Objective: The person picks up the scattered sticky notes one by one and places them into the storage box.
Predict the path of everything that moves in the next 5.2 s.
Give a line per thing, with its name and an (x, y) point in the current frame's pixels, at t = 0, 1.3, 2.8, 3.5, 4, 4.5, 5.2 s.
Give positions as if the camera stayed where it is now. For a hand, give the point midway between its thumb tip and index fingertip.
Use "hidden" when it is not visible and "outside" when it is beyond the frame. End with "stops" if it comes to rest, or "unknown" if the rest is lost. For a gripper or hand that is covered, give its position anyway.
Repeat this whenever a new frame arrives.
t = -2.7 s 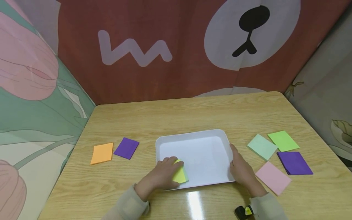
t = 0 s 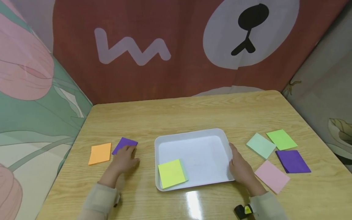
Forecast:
purple sticky note pad: (125, 147) (128, 146) (131, 152) (137, 153) (146, 156) (152, 157) (157, 159)
left hand: (137, 153) (133, 145) (137, 150) (144, 151) (152, 153) (157, 156) (162, 158)

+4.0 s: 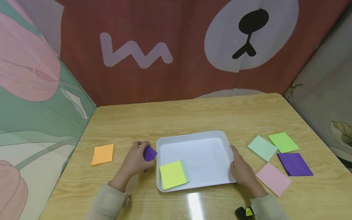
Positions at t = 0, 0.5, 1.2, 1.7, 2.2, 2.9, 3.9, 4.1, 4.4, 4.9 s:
purple sticky note pad: (147, 156) (154, 157) (158, 159) (160, 160) (162, 161) (167, 161) (174, 164) (175, 167) (175, 170) (176, 171)
left hand: (153, 154) (159, 156) (164, 159) (166, 161) (168, 163) (173, 164) (180, 169) (181, 171) (182, 174) (182, 175)

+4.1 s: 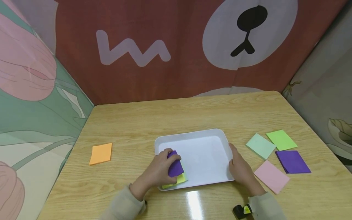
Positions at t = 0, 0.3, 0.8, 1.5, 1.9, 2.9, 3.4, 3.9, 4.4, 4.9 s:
purple sticky note pad: (173, 166) (174, 169) (174, 170) (174, 172) (174, 172) (171, 173) stops
left hand: (180, 170) (181, 173) (180, 174) (181, 176) (181, 177) (177, 168) (167, 159) (154, 154) (143, 150) (132, 148)

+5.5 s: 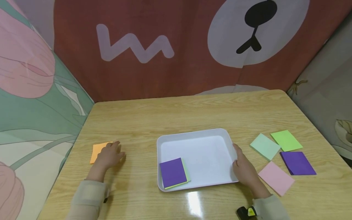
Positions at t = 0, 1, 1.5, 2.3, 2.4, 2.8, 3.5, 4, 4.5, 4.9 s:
orange sticky note pad: (101, 152) (101, 152) (105, 150) (104, 153) (105, 154) (110, 153) (124, 150) (139, 153) (155, 158) (165, 160)
left hand: (123, 148) (109, 148) (109, 147) (110, 149) (110, 150) (115, 149) (130, 146) (143, 151) (160, 157) (171, 162)

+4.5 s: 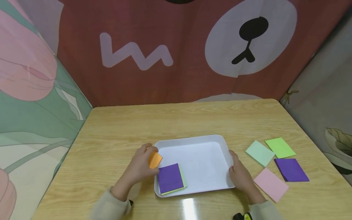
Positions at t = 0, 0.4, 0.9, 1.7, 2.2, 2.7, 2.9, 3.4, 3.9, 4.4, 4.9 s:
orange sticky note pad: (153, 161) (163, 163) (168, 165) (173, 169) (174, 171) (174, 172) (174, 173) (175, 175) (175, 177) stops
left hand: (158, 161) (168, 166) (173, 169) (179, 173) (180, 175) (180, 177) (180, 178) (180, 180) (180, 182) (181, 181) (181, 175)

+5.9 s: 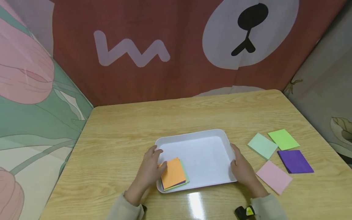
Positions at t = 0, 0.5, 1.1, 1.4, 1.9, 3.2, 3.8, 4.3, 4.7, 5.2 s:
left hand: (165, 157) (161, 155) (158, 155) stops
right hand: (235, 151) (236, 151) (236, 151) (236, 152) (236, 153) (269, 162) (267, 170) (265, 170) stops

